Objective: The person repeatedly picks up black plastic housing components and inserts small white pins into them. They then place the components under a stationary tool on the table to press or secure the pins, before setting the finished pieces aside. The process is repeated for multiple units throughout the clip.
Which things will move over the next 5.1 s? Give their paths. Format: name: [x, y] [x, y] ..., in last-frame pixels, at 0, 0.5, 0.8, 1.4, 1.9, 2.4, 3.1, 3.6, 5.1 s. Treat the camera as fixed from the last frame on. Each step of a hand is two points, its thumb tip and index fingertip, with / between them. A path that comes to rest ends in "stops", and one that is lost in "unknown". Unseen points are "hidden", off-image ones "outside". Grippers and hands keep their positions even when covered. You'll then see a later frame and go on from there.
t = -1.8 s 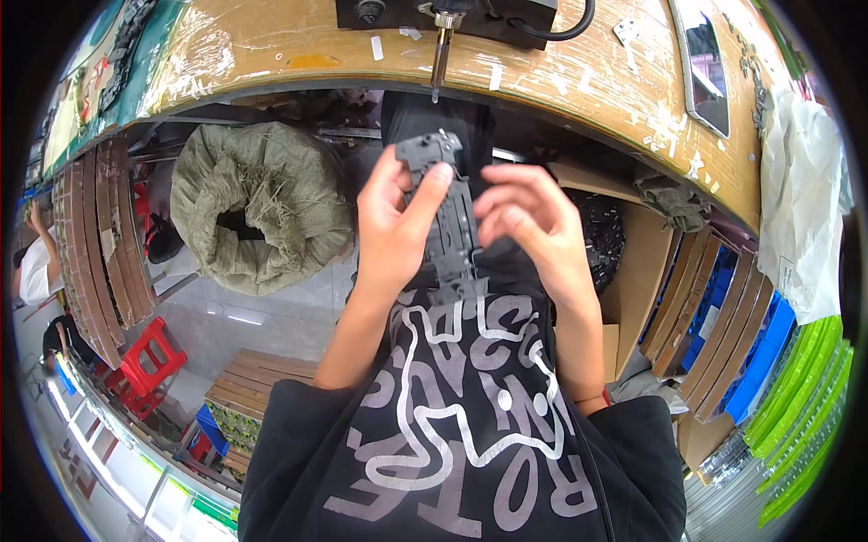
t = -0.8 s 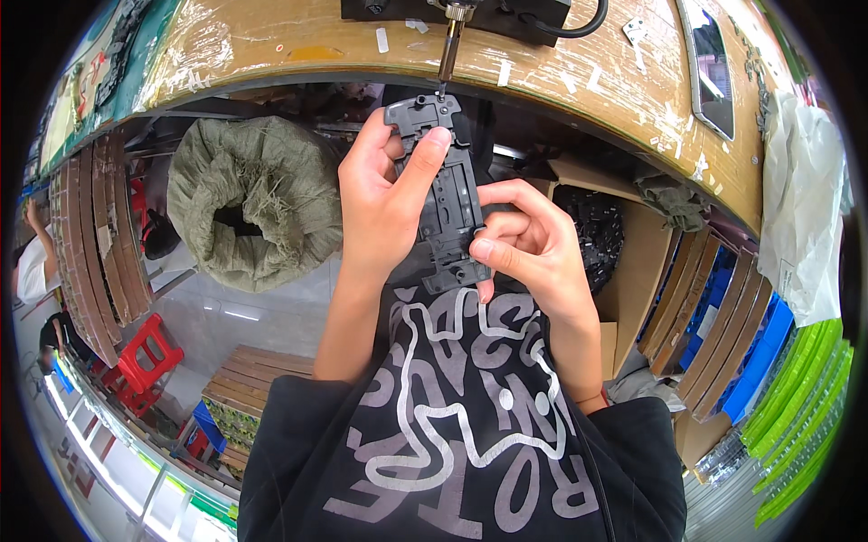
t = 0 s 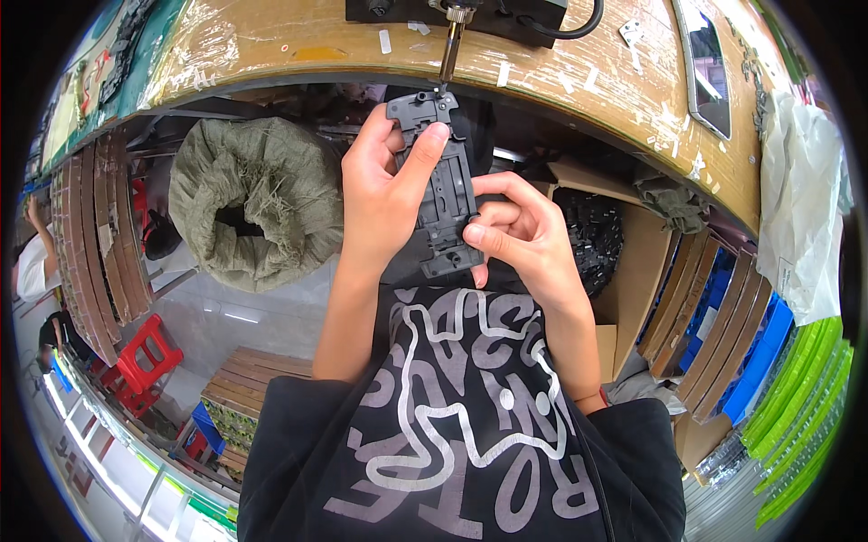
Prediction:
black plastic housing: [438, 186] [440, 182] [439, 183] [457, 177] hidden hidden hidden hidden hidden
black plastic housing: hidden hidden hidden hidden hidden hidden hidden [227, 229] [402, 213]
left hand: [441, 128]/[435, 111] [440, 121]/[433, 104] [437, 120]/[432, 107] [442, 130]/[426, 115] [250, 222]/[249, 224] [285, 212]/[270, 210] [275, 235]/[264, 220] [234, 232]/[222, 225] [441, 247]/[428, 201]
right hand: [469, 230]/[468, 193] [472, 230]/[473, 192] [473, 232]/[473, 193] [485, 217]/[487, 187] [608, 270]/[605, 274] [672, 216]/[667, 195] [746, 77]/[744, 70] [771, 133]/[766, 118] [527, 238]/[538, 225]

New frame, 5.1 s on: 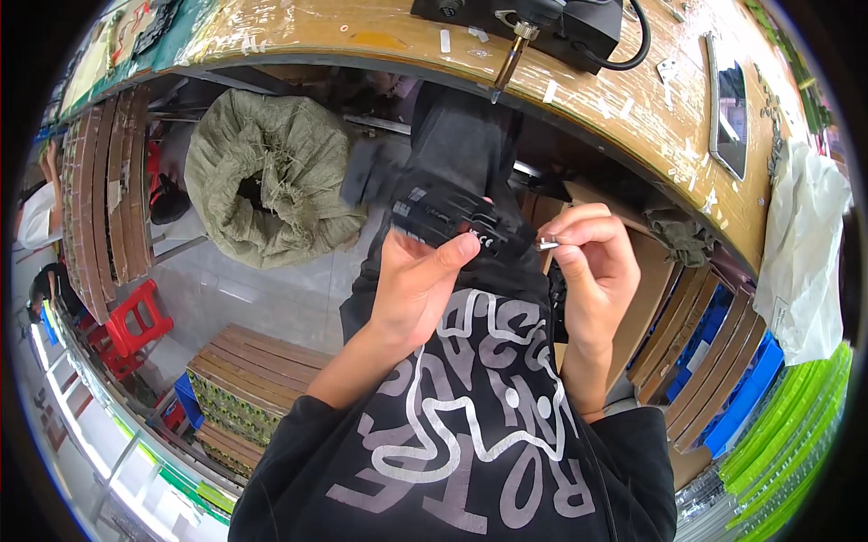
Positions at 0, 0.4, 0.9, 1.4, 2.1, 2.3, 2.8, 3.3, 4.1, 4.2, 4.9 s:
black plastic housing: [437, 207] [435, 244] [438, 258] [438, 267] [447, 245] [449, 220] [474, 238] [475, 193] [479, 194] [480, 193] [481, 185]
small silvery-white pin: [548, 245] [538, 238] [536, 231] [531, 229] [541, 218] [541, 202] [502, 181] hidden hidden hidden hidden
left hand: [471, 245]/[462, 200] [490, 271]/[452, 245] [495, 270]/[448, 257] [496, 280]/[447, 268] [487, 251]/[451, 207] [462, 207]/[501, 229] [478, 185]/[489, 160] [480, 146]/[475, 129] [486, 143]/[481, 126] [486, 143]/[481, 126] [484, 132]/[480, 112]
right hand: [551, 247]/[564, 237] [542, 243]/[556, 234] [539, 232]/[553, 227] [534, 231]/[550, 227] [546, 219]/[547, 209] [546, 204]/[547, 194] [522, 181]/[521, 161] [495, 238]/[493, 200] [501, 239]/[501, 201] [502, 240]/[501, 201] [503, 229]/[498, 191]

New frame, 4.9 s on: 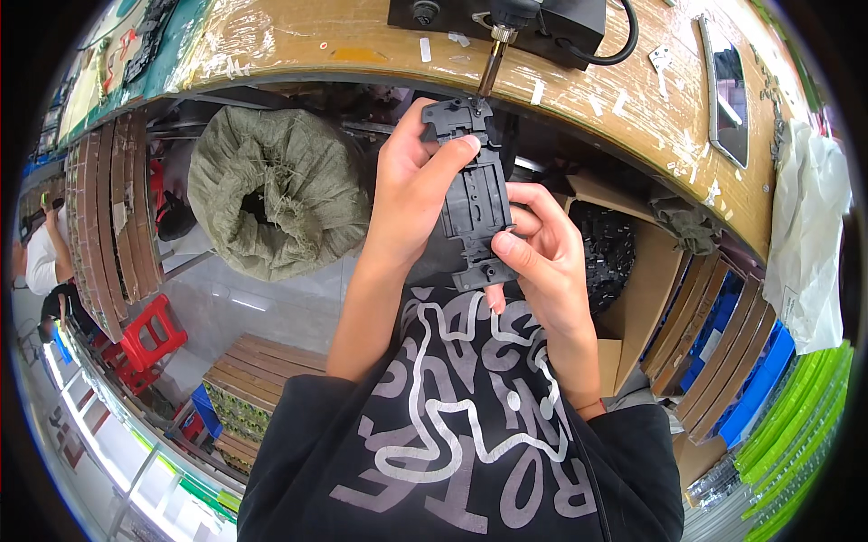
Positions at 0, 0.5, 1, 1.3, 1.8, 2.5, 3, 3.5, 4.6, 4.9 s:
black plastic housing: [473, 194] [472, 191] [473, 190] [528, 186] hidden hidden hidden hidden hidden hidden
left hand: [472, 140]/[467, 119] [473, 135]/[469, 105] [472, 134]/[469, 110] [420, 156]/[410, 161] [266, 202]/[274, 197] [272, 193]/[258, 194] [264, 201]/[251, 203] [262, 214]/[248, 216] [279, 209]/[263, 208] [278, 210]/[261, 208]
right hand: [497, 237]/[491, 198] [499, 232]/[494, 193] [497, 231]/[492, 191] [539, 220]/[549, 202] [620, 289]/[622, 292] [752, 269]/[760, 263] [765, 85]/[772, 73] [748, 51]/[751, 44] [771, 110]/[771, 102] [764, 126]/[767, 119]

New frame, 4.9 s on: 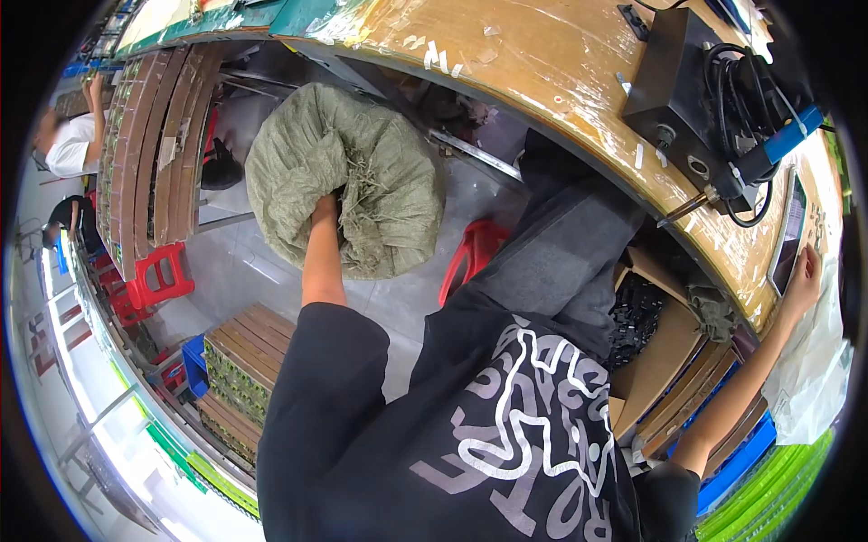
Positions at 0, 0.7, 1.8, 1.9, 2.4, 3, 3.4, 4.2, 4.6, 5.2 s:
bunch of black plastic housings: hidden hidden [325, 157] [328, 160] [315, 277] [448, 39] outside outside stops
black plastic housing: hidden hidden hidden hidden hidden hidden hidden [480, 64] [451, 83] [595, 334]
left hand: [338, 199]/[320, 191] [333, 185]/[316, 169] [336, 113]/[307, 112] [338, 117]/[312, 115] [301, 259]/[288, 244] outside outside [420, 80]/[385, 85] [389, 122]/[391, 123] [535, 293]/[536, 283]
right hand: [805, 250]/[809, 242] [808, 249]/[811, 242] [805, 247]/[809, 238] [805, 247]/[809, 238] [803, 246]/[807, 236] [802, 248]/[805, 239] [802, 250]/[805, 242] [807, 256]/[810, 247] [810, 260]/[814, 259] [716, 326]/[724, 325]

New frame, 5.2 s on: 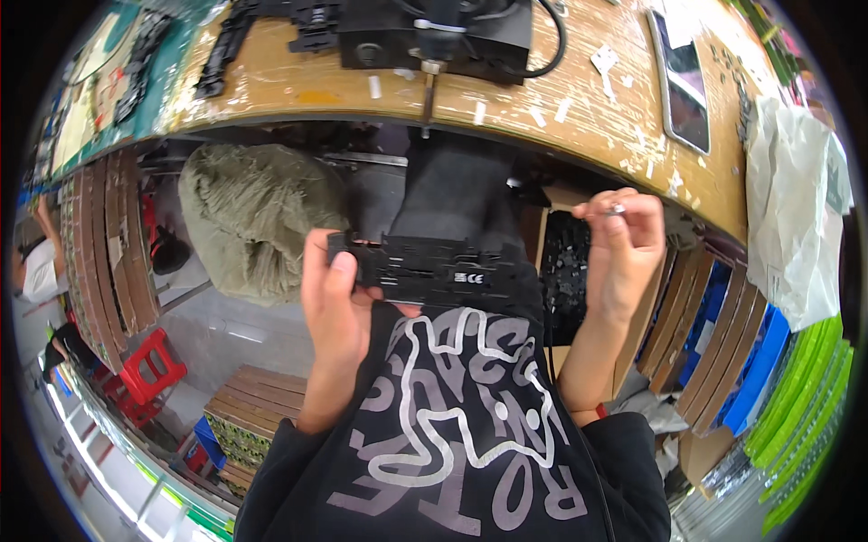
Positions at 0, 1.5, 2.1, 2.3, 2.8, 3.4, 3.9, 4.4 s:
black plastic housing: [434, 272] [470, 279] [430, 323] [416, 323] [420, 223] [422, 216] [426, 221] [422, 212]
small silvery-white pin: [614, 210] [545, 258] [489, 288] hidden hidden hidden hidden hidden
left hand: [341, 251]/[350, 243] [407, 300]/[379, 275] [451, 281]/[478, 285] [444, 281]/[474, 289] [413, 174]/[411, 158] [420, 166]/[421, 151] [422, 174]/[419, 154] [420, 166]/[417, 148]
right hand: [608, 216]/[620, 211] [548, 264]/[569, 254] [497, 283]/[501, 272] [487, 280]/[488, 269] [462, 277]/[448, 235] [463, 275]/[457, 231] [466, 279]/[459, 234] [460, 269]/[454, 226]

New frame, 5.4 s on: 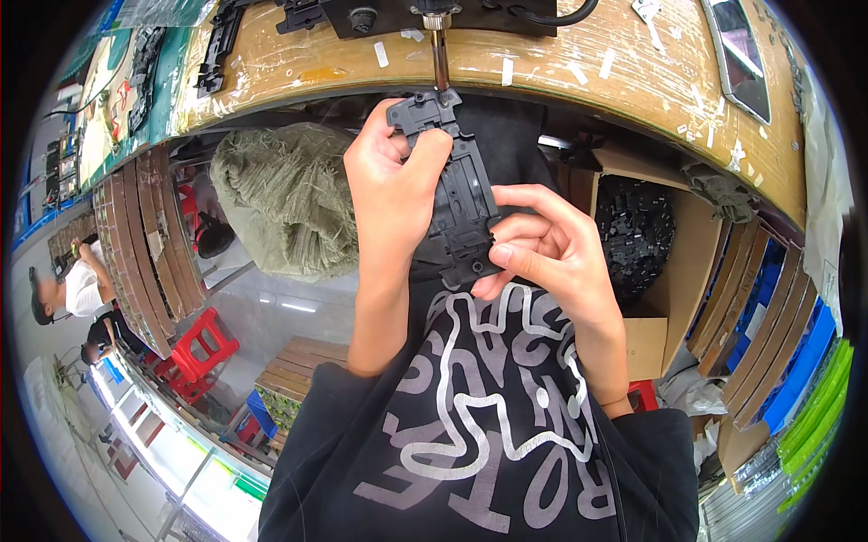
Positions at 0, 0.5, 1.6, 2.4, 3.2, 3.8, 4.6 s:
black plastic housing: [454, 191] [455, 188] [463, 200] [638, 209] hidden hidden hidden
black plastic housing: [302, 15] [302, 15] [302, 15] [302, 15] outside [188, 79] [422, 253]
left hand: [439, 129]/[436, 108] [442, 132]/[438, 112] [454, 147]/[452, 122] [354, 130]/[350, 132] [282, 14]/[263, 12] [237, 91]/[232, 76] [488, 263]/[468, 227]
right hand: [500, 250]/[491, 200] [500, 251]/[492, 203] [506, 259]/[499, 210] [638, 227]/[645, 217] [784, 104]/[790, 93] [766, 39]/[769, 41] [581, 259]/[614, 244]

